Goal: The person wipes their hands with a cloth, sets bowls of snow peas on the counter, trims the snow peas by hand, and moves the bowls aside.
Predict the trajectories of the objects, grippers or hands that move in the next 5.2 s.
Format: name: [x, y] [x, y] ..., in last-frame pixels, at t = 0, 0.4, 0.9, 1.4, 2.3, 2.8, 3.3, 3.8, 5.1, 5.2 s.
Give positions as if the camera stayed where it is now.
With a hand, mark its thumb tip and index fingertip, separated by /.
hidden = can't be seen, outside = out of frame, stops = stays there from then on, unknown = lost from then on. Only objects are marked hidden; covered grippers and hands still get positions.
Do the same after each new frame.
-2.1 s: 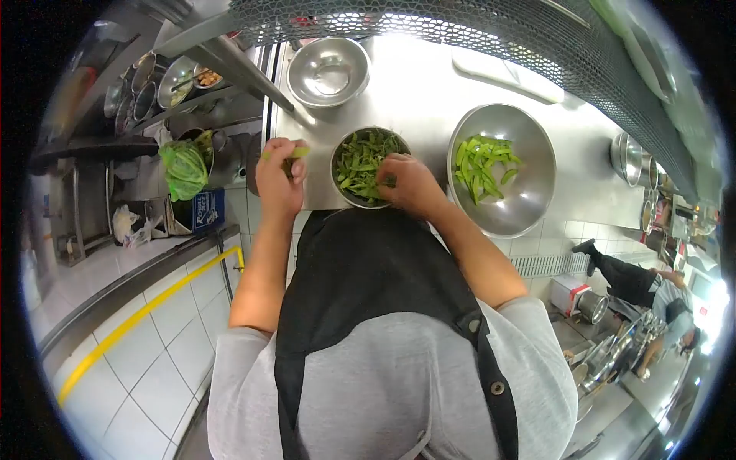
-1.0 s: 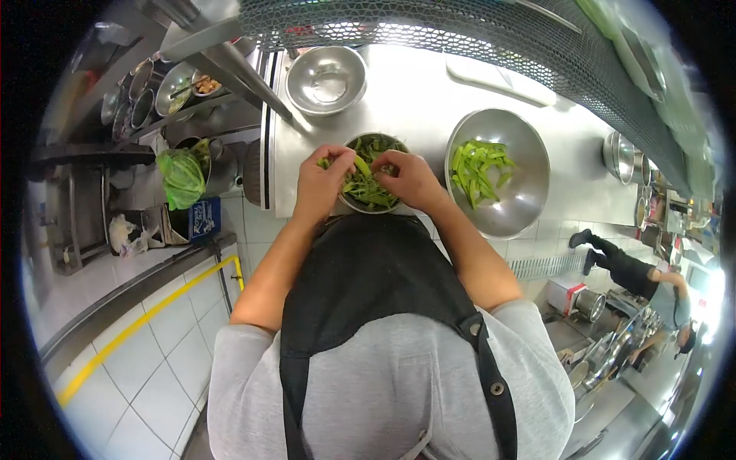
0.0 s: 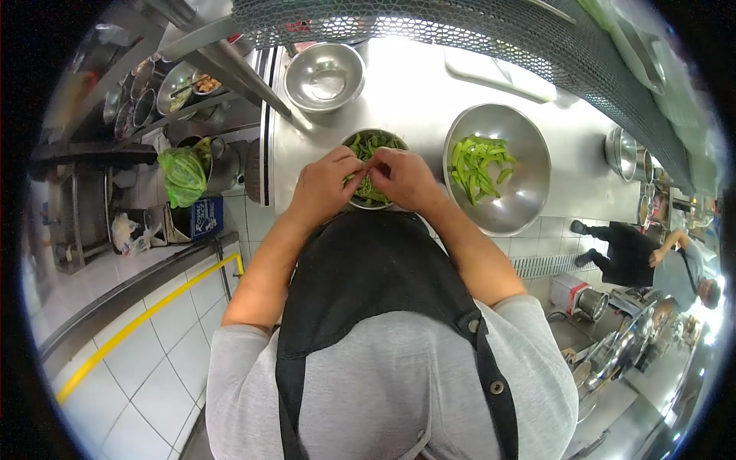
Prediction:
handful of green snow peas: [354, 176] [312, 157] [333, 161] [299, 183] [365, 180] [323, 155] [323, 158] [322, 161] [342, 173] [341, 176]
left hand: [359, 172]/[357, 162] [316, 145]/[315, 144] [330, 154]/[325, 153] [291, 161]/[299, 160] [366, 182]/[362, 174] [326, 147]/[325, 145] [323, 152]/[320, 151] [322, 156]/[321, 155] [353, 175]/[353, 171] [352, 175]/[348, 164]
right hand: [371, 171]/[371, 164] [377, 180]/[376, 172] [364, 161]/[363, 157] [348, 188]/[344, 179] [380, 177]/[378, 170] [380, 166]/[380, 167] [378, 178]/[382, 176] [367, 167]/[366, 161] [360, 167]/[359, 162] [357, 170]/[358, 162]

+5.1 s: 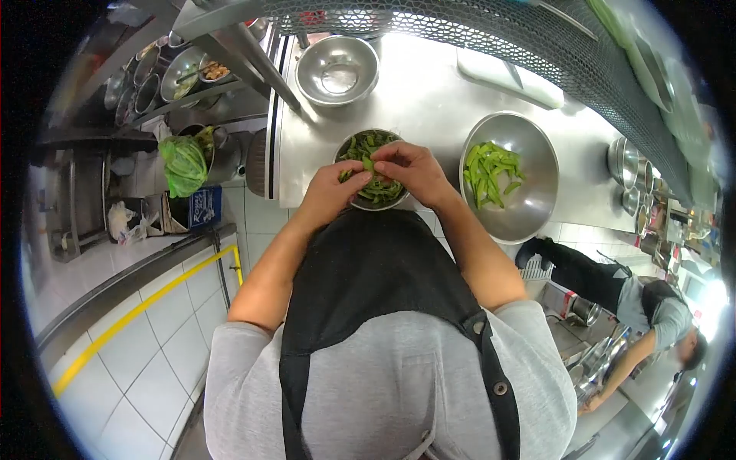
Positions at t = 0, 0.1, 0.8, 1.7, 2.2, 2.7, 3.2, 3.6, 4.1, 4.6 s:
handful of green snow peas: [354, 171] [354, 174] [355, 179] [338, 162] [303, 159] [299, 188] [332, 174] [350, 169] [334, 169] [342, 172]
left hand: [366, 174]/[366, 169] [365, 174]/[361, 162] [369, 178]/[364, 171] [351, 160]/[345, 161] [293, 146]/[297, 148] [292, 161]/[300, 167] [349, 176]/[343, 168] [362, 169]/[356, 163] [349, 166]/[348, 165] [354, 172]/[353, 170]
right hand: [374, 166]/[372, 160] [371, 170]/[372, 161] [389, 170]/[389, 162] [372, 167]/[373, 163] [391, 159]/[390, 156] [348, 166]/[347, 157] [365, 156]/[370, 156] [380, 164]/[383, 167] [368, 170]/[367, 155] [376, 173]/[373, 162]

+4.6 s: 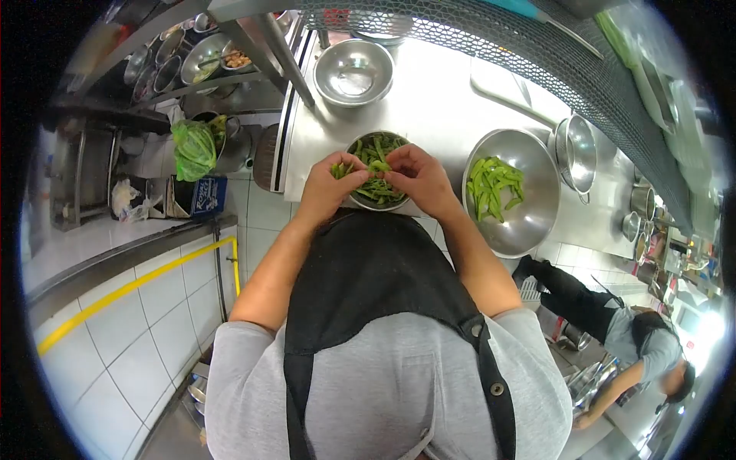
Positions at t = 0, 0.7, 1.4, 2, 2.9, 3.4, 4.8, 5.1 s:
small steel bowl of snow peas: [381, 171] [381, 171] [381, 171] [381, 171] [381, 171] [381, 171] [382, 168] [365, 166]
large steel mixing bowl of snow peas: [511, 192] [511, 192] [511, 192] [511, 192] [511, 192] [511, 192] [485, 165] [486, 170]
handful of green snow peas: [350, 170] [370, 176] [324, 137] [342, 152] [300, 147] [338, 164] hidden hidden
left hand: [361, 171]/[361, 169] [378, 184]/[374, 173] [340, 134]/[340, 135] [356, 153]/[353, 149] [318, 138]/[319, 136] [340, 141]/[343, 138] [346, 173]/[332, 163] [333, 177]/[327, 181]
right hand: [383, 174]/[381, 163] [388, 177]/[390, 171] [388, 165]/[386, 162] [376, 167]/[376, 162] [386, 164]/[387, 160] [384, 171]/[376, 159] [518, 210]/[521, 203] [513, 226]/[522, 217]

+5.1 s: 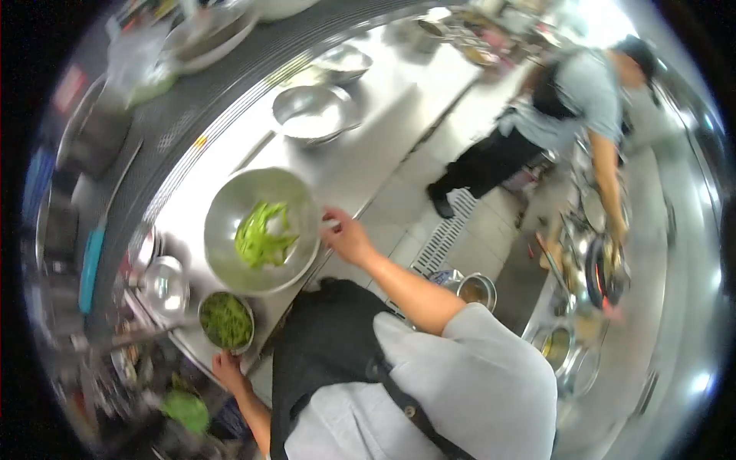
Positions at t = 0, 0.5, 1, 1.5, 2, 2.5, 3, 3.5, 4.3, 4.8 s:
left hand: [224, 348]/[225, 353] [133, 379]/[118, 358] unknown
right hand: [319, 231]/[322, 212] [458, 390]/[468, 385] unknown

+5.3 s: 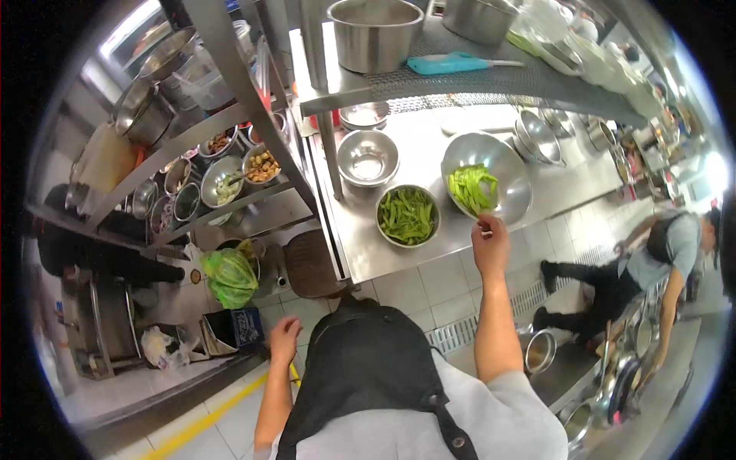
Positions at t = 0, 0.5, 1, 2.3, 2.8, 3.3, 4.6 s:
handful of green snow peas: hidden hidden hidden [419, 204] [410, 188] [411, 200] [421, 209]
left hand: [295, 322]/[295, 318] [386, 234]/[376, 223] [412, 226]/[399, 212] [420, 204]/[418, 200] [400, 182]/[400, 183] [414, 194]/[413, 188] [422, 214]/[416, 209]
right hand: [472, 225]/[475, 217] [420, 235]/[422, 214] [435, 214]/[429, 209] [431, 198]/[430, 198] [433, 200]/[430, 197] [426, 202]/[427, 200] [434, 209]/[432, 204]

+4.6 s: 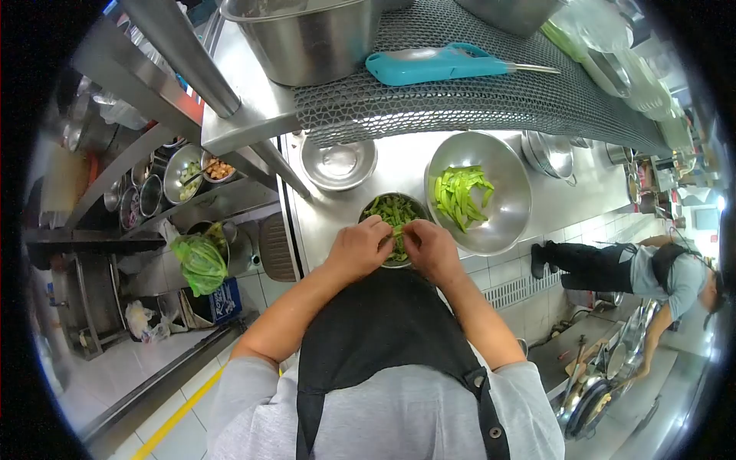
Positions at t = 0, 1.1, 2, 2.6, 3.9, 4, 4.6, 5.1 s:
handful of green snow peas: [390, 236] [366, 221] [334, 249] [383, 239] [357, 238] [359, 244] [330, 255] [383, 237]
left hand: [389, 243]/[384, 234] [371, 223]/[370, 221] [338, 229]/[339, 228] [391, 243]/[391, 234] [372, 236]/[368, 233] [369, 238]/[365, 235] [333, 235]/[334, 231] [392, 238]/[388, 224]
right hand: [405, 236]/[404, 230] [393, 236]/[393, 230] [391, 205]/[390, 203] [403, 245]/[405, 237] [391, 242]/[392, 240] [394, 236]/[394, 235] [376, 244]/[379, 240] [398, 233]/[402, 232]

